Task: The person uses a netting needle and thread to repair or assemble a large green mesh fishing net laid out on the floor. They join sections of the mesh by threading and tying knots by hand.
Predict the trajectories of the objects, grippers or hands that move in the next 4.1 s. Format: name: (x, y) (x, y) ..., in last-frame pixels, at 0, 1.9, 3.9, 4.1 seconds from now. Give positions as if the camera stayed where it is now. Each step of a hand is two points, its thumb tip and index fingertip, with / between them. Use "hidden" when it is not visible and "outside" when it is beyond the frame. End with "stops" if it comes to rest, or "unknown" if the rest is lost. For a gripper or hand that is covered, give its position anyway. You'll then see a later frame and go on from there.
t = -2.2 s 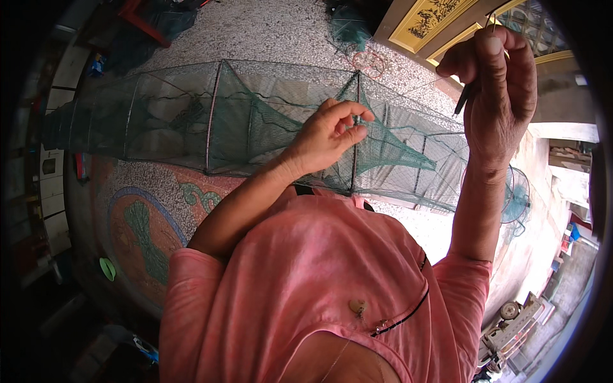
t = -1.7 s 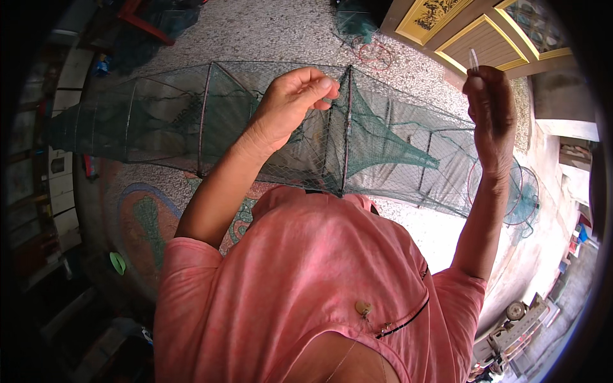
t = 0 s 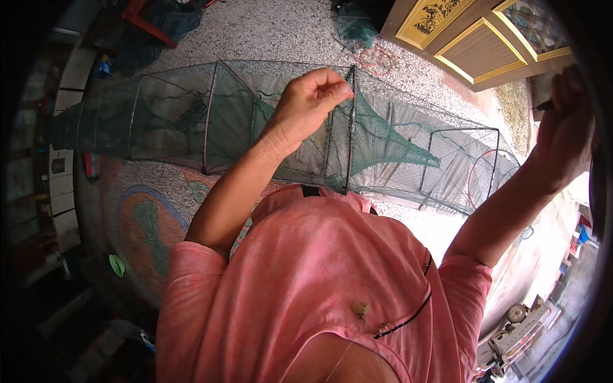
netting needle with thread: (550, 103) (534, 88) hidden (504, 64)
left hand: (350, 88)/(351, 93) (349, 77)/(352, 84) (357, 79)/(360, 87) (345, 65)/(350, 72)

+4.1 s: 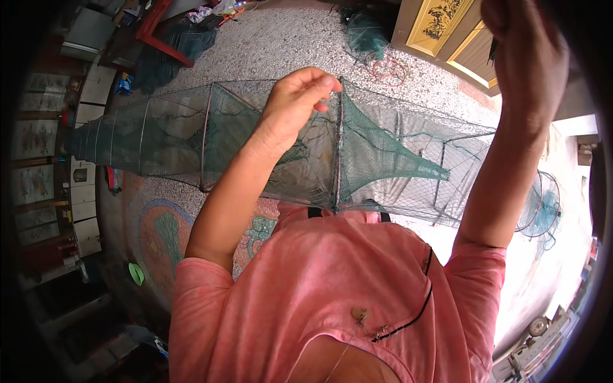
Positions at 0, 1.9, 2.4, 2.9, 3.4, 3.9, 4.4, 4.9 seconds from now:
netting needle with thread: (494, 46) outside (406, 82) (383, 57) (361, 36) (340, 18) (383, 54) (368, 85)
left hand: (331, 79)/(338, 86) (348, 93)/(352, 84) (312, 41)/(316, 47) (336, 71)/(336, 77) (319, 63)/(323, 69) (329, 68)/(339, 61) (330, 83)/(339, 86) (315, 99)/(323, 98)

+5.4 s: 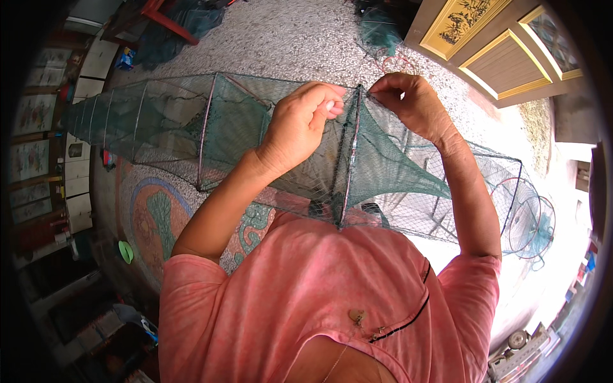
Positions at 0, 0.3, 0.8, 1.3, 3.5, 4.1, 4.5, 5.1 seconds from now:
netting needle with thread: (375, 93) (349, 90) (372, 73) (418, 42) outside (327, 54) (280, 83) outside
long green mesh fishing net: (268, 144) (268, 143) (267, 146) (268, 146) (251, 152) (261, 147) (265, 145) (258, 149)
left hand: (328, 100)/(339, 99) (332, 106)/(340, 105) (342, 107)/(338, 81) (370, 101)/(378, 82) (313, 58)/(320, 63) (269, 74)/(277, 81) (252, 79)/(262, 86) (294, 76)/(300, 71)
right hand: (378, 97)/(373, 93) (364, 87)/(364, 80) (307, 35)/(317, 32) (432, 51)/(434, 39) unknown

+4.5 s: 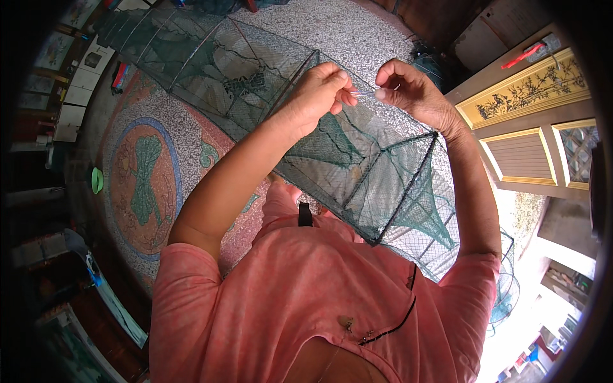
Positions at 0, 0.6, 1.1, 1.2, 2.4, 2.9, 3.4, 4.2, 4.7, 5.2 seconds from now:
netting needle with thread: (369, 93) (502, 45) (398, 65) (390, 69) (413, 51) (498, 74) (385, 68) (314, 39) (346, 51) (369, 62)
long green mesh fishing net: (330, 140) (331, 141) (329, 139) (328, 139) (316, 123) (302, 109) (305, 118) (301, 111) (305, 109) (311, 114)
left hand: (348, 75)/(353, 86) (390, 95)/(393, 93) (344, 58)/(348, 69) (344, 65)/(346, 74) (325, 37)/(335, 46) (326, 34)/(334, 42) (322, 48)/(318, 60) (318, 52)/(321, 53) (317, 24)/(324, 35) (300, 61)/(300, 62)

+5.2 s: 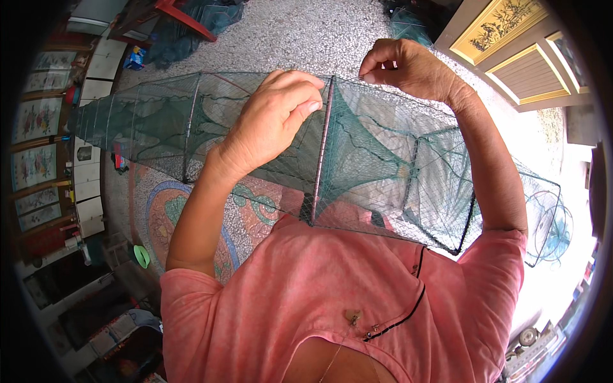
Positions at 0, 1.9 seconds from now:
long green mesh fishing net: (354, 158) (347, 181)
left hand: (315, 102)/(314, 101) (351, 70)/(347, 78)
right hand: (367, 76)/(363, 73) (440, 8)/(435, 15)

